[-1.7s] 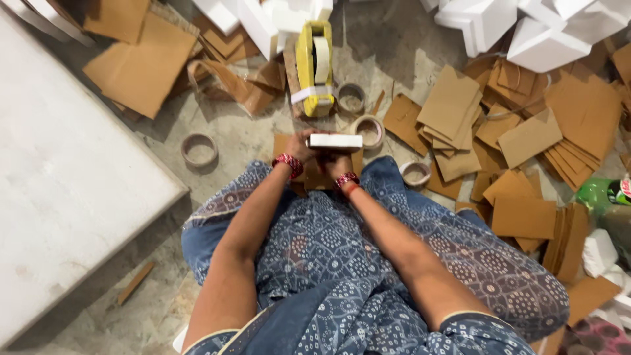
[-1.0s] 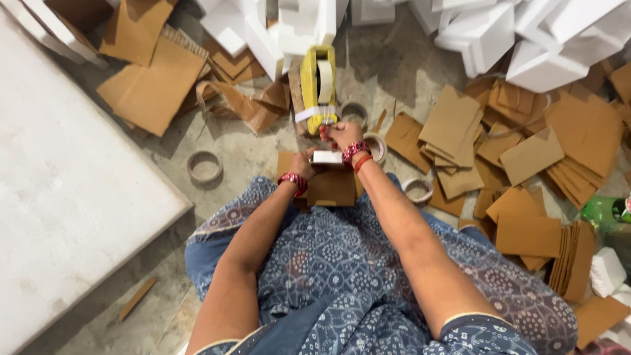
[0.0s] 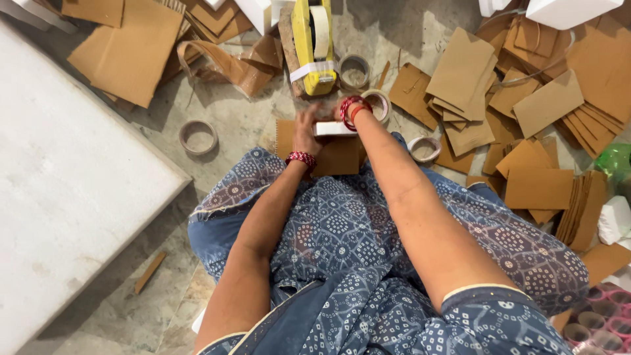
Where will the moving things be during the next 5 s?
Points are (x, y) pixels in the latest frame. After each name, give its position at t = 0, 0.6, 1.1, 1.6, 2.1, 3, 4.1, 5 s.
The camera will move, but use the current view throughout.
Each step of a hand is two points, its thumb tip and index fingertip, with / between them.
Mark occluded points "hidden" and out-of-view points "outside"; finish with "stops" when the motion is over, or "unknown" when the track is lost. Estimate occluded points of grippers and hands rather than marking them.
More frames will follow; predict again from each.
white foam corner lined with cardboard: (336, 141) (328, 143) (329, 132) (314, 139) (315, 136) (307, 139) (295, 138) (310, 136)
left hand: (331, 136)/(317, 113) (318, 132)/(312, 120) (314, 126)/(308, 107) (307, 126)/(318, 114) (309, 124)/(318, 112) (300, 133)/(307, 121) (299, 133)/(301, 123) (302, 128)/(303, 120)
right hand: (339, 115)/(341, 116) (332, 140)/(332, 121) (348, 147)/(351, 147) (326, 80)/(329, 76) (336, 129)/(335, 128) (326, 128)/(326, 114) (306, 87)/(304, 90) (311, 120)/(312, 122)

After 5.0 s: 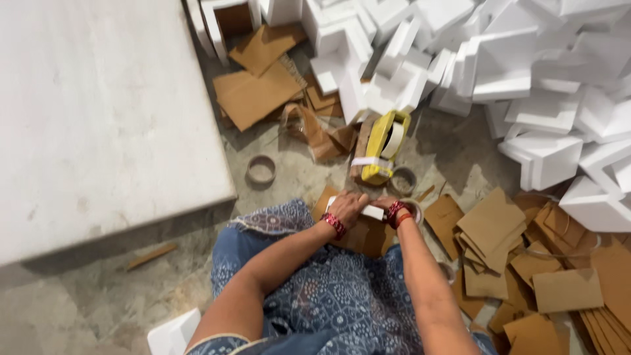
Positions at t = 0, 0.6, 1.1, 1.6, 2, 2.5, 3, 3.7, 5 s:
white foam corner lined with cardboard: (359, 217) (364, 215) (361, 222) (373, 227) (374, 232) (383, 226) (379, 225) (375, 231) (373, 226)
left hand: (358, 208)/(362, 202) (366, 209)/(365, 202) (348, 208)/(355, 198) (368, 220)/(374, 204) (371, 225)/(378, 210) (370, 220)/(382, 206) (366, 223)/(377, 209) (361, 214)/(372, 210) (360, 207)/(367, 202)
right hand: (363, 204)/(363, 207) (370, 214)/(375, 198) (370, 225)/(380, 211) (388, 170)/(388, 172) (389, 207)/(388, 207) (369, 236)/(367, 237) (367, 230)/(363, 223) (385, 186)/(382, 187) (371, 192)/(373, 190)

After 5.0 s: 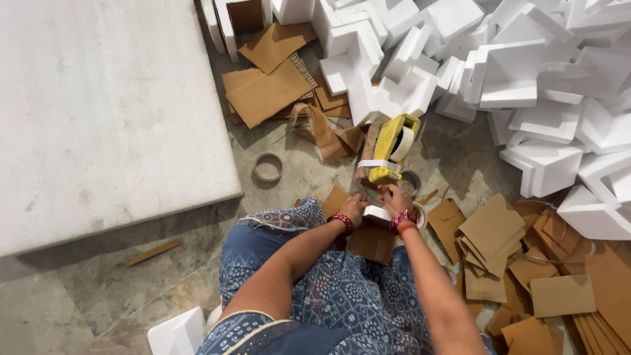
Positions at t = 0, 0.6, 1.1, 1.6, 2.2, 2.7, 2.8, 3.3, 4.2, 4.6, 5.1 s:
white foam corner lined with cardboard: (375, 229) (382, 218) (382, 230) (384, 227) (385, 218) (391, 214) (391, 221) (392, 222) (384, 240) (385, 248) (384, 260)
left hand: (362, 209)/(369, 204) (371, 222)/(366, 209) (367, 220)/(374, 211) (369, 217)/(375, 210) (372, 213)/(380, 204) (373, 212)/(379, 198) (375, 218)/(381, 205) (375, 220)/(379, 204) (368, 232)/(375, 216) (370, 234)/(378, 221) (376, 266)/(386, 262)
right hand: (374, 195)/(376, 193) (389, 224)/(407, 217) (401, 187)/(402, 188) (391, 171)/(393, 177) (390, 220)/(388, 221) (382, 226)/(380, 223) (382, 231)/(380, 228) (371, 223)/(386, 214) (388, 192)/(385, 194) (378, 203)/(379, 203) (398, 236)/(409, 238)

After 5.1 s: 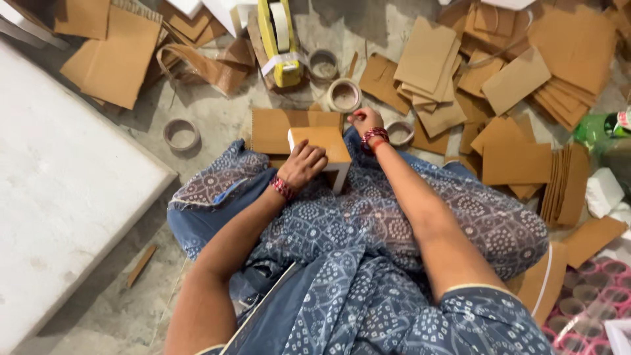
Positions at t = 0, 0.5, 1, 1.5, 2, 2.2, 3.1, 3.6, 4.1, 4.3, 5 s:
white foam corner lined with cardboard: (321, 154) (317, 145) (298, 99) (301, 98) hidden hidden hidden hidden hidden hidden hidden
white foam corner piece: outside outside outside outside outside outside outside (375, 48) (357, 128) (362, 130) (344, 90)
brown cardboard sheet with serrated edge: (294, 130) (294, 130) (294, 130) (294, 130) (285, 111) (297, 130) (307, 133) (305, 131) (302, 130) (304, 129) (298, 120)
left hand: (318, 164)/(325, 155) (301, 148)/(300, 133) (277, 113)/(264, 104) (259, 98)/(264, 96) (237, 99)/(238, 95) (268, 111)/(262, 103) (272, 128)/(259, 113) (271, 124)/(259, 109) (273, 135)/(261, 117) (278, 138)/(266, 120) (259, 125)/(255, 118)
right hand: (340, 117)/(351, 112) (337, 109)/(345, 99) (302, 127)/(299, 116) (321, 99)/(328, 67) (357, 95)/(358, 67) (436, 16)/outside outside (408, 54)/(407, 46) (339, 131)/(343, 112) (343, 133)/(345, 103) (355, 94)/(369, 75)

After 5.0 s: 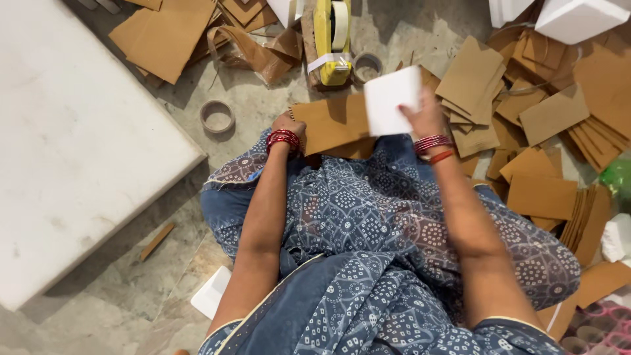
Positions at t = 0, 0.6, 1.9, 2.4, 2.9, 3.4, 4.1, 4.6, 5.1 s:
white foam corner piece: (393, 101) (357, 123) (327, 118) (323, 131) (327, 128) (327, 140) (331, 152) (334, 143) (351, 139)
brown cardboard sheet with serrated edge: (335, 123) (336, 130) (310, 123) stops
left hand: (300, 122)/(297, 115) (307, 123)/(303, 114) (321, 122)/(312, 101) (323, 116)/(328, 109) (323, 113)/(326, 105) (322, 111)/(325, 107) (323, 119)/(326, 114) (324, 117)/(327, 113) (323, 126)/(330, 116)
right hand: (400, 106)/(415, 90) (336, 124)/(352, 111) (332, 97)/(332, 96) (336, 119)/(335, 105) (334, 120)/(341, 106) (386, 151)/(376, 139) (424, 127)/(428, 115) (386, 159)/(388, 161) (368, 156)/(374, 155)

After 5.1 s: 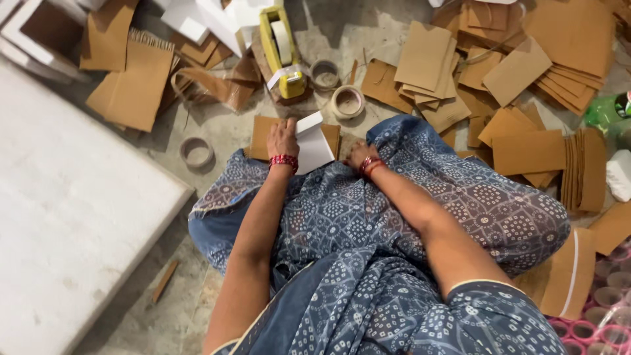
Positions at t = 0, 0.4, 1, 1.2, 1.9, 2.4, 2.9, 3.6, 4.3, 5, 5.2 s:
white foam corner piece: (311, 142) (313, 143) (310, 141) (309, 139) (314, 137) (309, 128) (305, 119) (305, 114) (301, 112) (302, 115) (294, 117)
tan creased cardboard sheet: (423, 55) (423, 55) (423, 55) (432, 61) (439, 40) (310, 147) (303, 147) (306, 140) stops
left hand: (290, 136)/(294, 124) (293, 140)/(296, 126) (291, 137)/(293, 120) (289, 134)/(293, 119) (295, 132)/(298, 117) (295, 131)/(294, 116) (310, 128)/(299, 108) (291, 118)/(292, 105) (289, 118)/(292, 104) (294, 124)/(295, 105) (295, 132)/(262, 107)
right hand: (343, 155)/(349, 153) (344, 168)/(349, 166) (401, 79)/(424, 59) (405, 61)/(446, 41) (454, 61)/(455, 51) (322, 147)/(320, 139) (310, 128)/(314, 121) (312, 118)/(316, 102) (315, 109)/(301, 98) (310, 112)/(303, 104) (311, 112)/(301, 105)

